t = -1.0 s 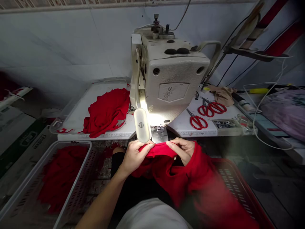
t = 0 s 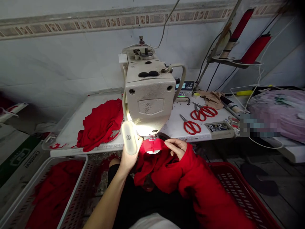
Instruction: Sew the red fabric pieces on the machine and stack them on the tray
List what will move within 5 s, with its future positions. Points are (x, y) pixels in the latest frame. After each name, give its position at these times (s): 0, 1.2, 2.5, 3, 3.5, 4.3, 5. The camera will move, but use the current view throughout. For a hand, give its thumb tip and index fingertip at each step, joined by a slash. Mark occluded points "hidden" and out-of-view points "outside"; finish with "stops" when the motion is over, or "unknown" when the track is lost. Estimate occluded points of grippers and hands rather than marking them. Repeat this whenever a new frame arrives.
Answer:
red fabric piece: (152, 159) (161, 181) (157, 159) (151, 160) (146, 176) (149, 179) (151, 171)
left hand: (142, 142)/(143, 142) (165, 192)/(162, 187) unknown
right hand: (167, 142)/(166, 143) (160, 194)/(165, 199) (164, 138)/(164, 142) (169, 150)/(168, 148) (147, 190)/(145, 185) (157, 178)/(153, 167) (158, 155)/(159, 160)

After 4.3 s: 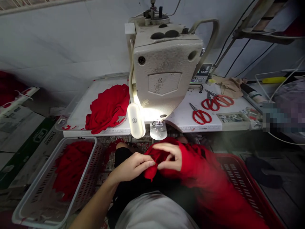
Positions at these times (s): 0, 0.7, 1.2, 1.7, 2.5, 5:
red fabric piece: (153, 162) (155, 156) (161, 144) (156, 141) (158, 164) (144, 153)
left hand: (153, 162)/(151, 172) (148, 143)/(152, 144) unknown
right hand: (161, 162)/(158, 152) (164, 141)/(164, 146) (171, 125)/(171, 130) (173, 133)/(172, 131) (159, 169)/(168, 178) (152, 147)/(147, 148)

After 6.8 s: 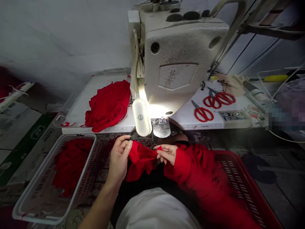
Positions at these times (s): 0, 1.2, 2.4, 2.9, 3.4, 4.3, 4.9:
red fabric piece: (142, 159) (162, 157) (166, 140) (152, 145) (165, 156) (163, 157) (166, 146)
left hand: (133, 142)/(130, 138) (156, 148)/(159, 144) unknown
right hand: (157, 150)/(154, 148) (169, 147)/(169, 152) (176, 122)/(175, 125) (176, 141)/(175, 147) (166, 152)/(163, 155) (171, 145)/(170, 150) (175, 125)/(174, 130)

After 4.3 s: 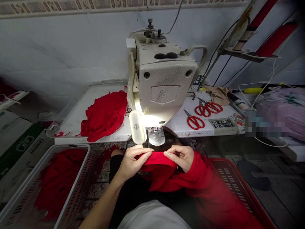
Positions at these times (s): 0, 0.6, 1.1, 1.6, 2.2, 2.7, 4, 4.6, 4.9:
red fabric piece: (159, 165) (161, 154) (160, 152) (150, 155) (157, 166) (152, 167) (157, 151) (145, 151) (141, 151)
right hand: (165, 152)/(165, 157) (169, 133)/(168, 138) (172, 135)/(170, 139) (150, 189)/(145, 177) (171, 159)/(172, 164) (155, 172)/(154, 171) (169, 134)/(168, 138) (173, 140)/(171, 140) (164, 151)/(164, 156)

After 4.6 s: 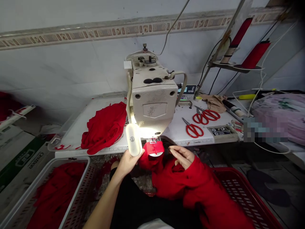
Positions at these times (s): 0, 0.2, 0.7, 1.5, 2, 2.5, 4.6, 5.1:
red fabric piece: (144, 163) (139, 163) (157, 180) (159, 178) (157, 167) (158, 158) (107, 124) (102, 128)
right hand: (171, 151)/(169, 150) (163, 162)/(163, 168) (155, 180)/(160, 190) (162, 163)/(163, 170) (162, 151)/(163, 157) (166, 140)/(167, 145) unknown

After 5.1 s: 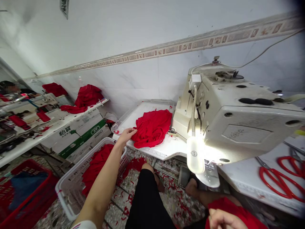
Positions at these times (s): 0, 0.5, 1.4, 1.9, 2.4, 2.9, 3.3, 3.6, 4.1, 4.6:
red fabric piece: hidden hidden (176, 193) (188, 206) (204, 217) (206, 203) (208, 199) (207, 194) (203, 187) (188, 182)
left hand: (138, 129)/(136, 132) (137, 130)/(133, 132) (173, 168)/(169, 166) (193, 202)/(187, 196) (201, 203)/(201, 198) (196, 181)/(201, 187) (201, 176)/(196, 181) unknown

